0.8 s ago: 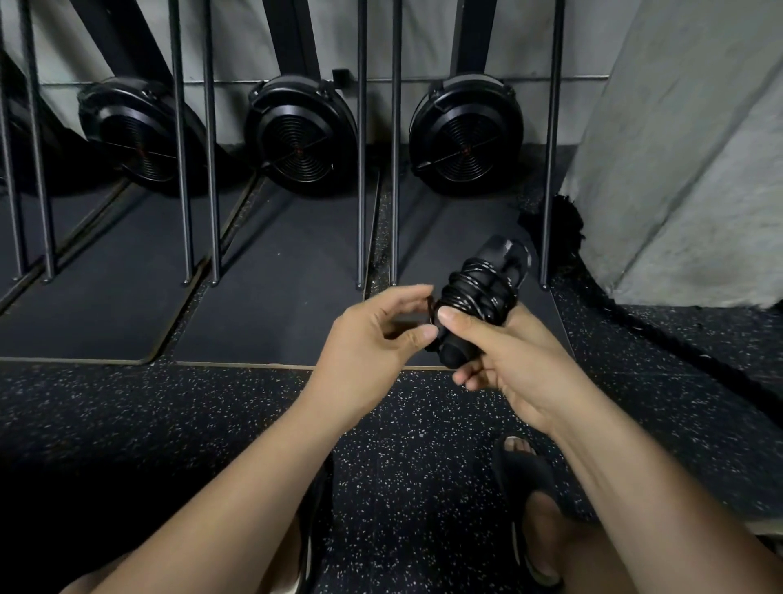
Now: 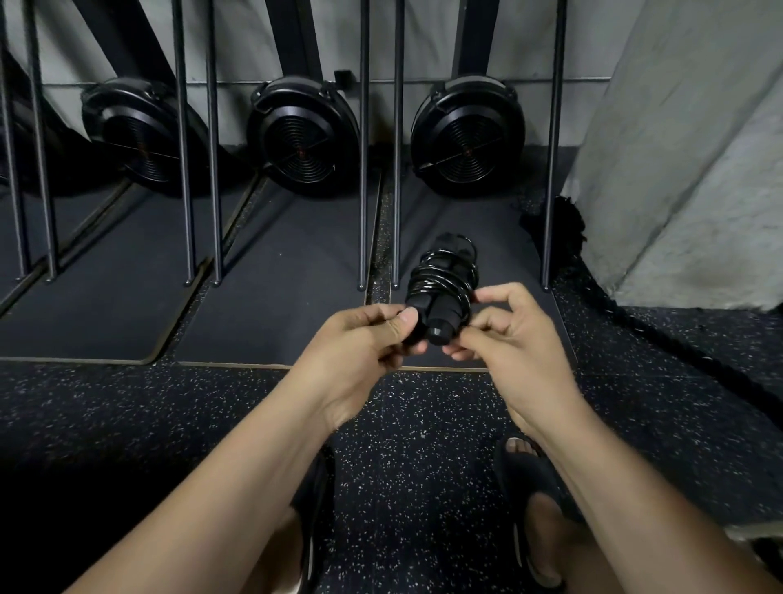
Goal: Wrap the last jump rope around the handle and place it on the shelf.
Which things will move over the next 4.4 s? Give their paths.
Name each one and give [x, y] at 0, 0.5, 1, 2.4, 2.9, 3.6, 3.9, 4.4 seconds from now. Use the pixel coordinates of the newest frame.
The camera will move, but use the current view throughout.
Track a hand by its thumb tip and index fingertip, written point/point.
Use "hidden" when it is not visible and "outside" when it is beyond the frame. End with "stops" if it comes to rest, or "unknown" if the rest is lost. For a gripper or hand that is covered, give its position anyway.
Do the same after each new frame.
black coiled jump rope: [442, 289] [441, 295] [434, 311] [448, 309] [441, 311] [424, 341] [425, 351] [423, 341]
left hand: [412, 322]/[419, 322] [435, 332]/[419, 329] [428, 325]/[410, 332] [431, 374]/[421, 367] [394, 356]/[421, 348] [407, 363]/[429, 362] [419, 357]/[425, 362] [426, 362]/[427, 356]
right hand: [459, 336]/[474, 302] [451, 321]/[471, 312] [446, 338]/[461, 327] [455, 330]/[473, 326] [440, 341]/[464, 338] [437, 367]/[454, 357] [442, 364]/[450, 361] [437, 354]/[449, 351]

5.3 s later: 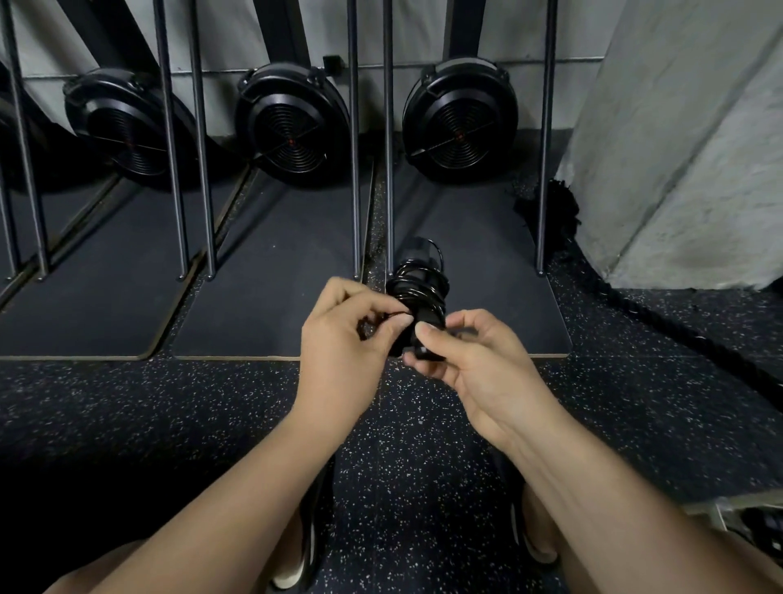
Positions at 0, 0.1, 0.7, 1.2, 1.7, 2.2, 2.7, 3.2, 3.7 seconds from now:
black coiled jump rope: [418, 298] [419, 293] [508, 341] outside outside outside outside outside outside
left hand: [409, 319]/[397, 300] [417, 308]/[372, 282] [478, 342]/[489, 338] outside/[750, 533] outside outside outside outside outside
right hand: [419, 335]/[438, 322] [418, 335]/[444, 314] [536, 301]/[520, 307] outside outside outside outside outside outside

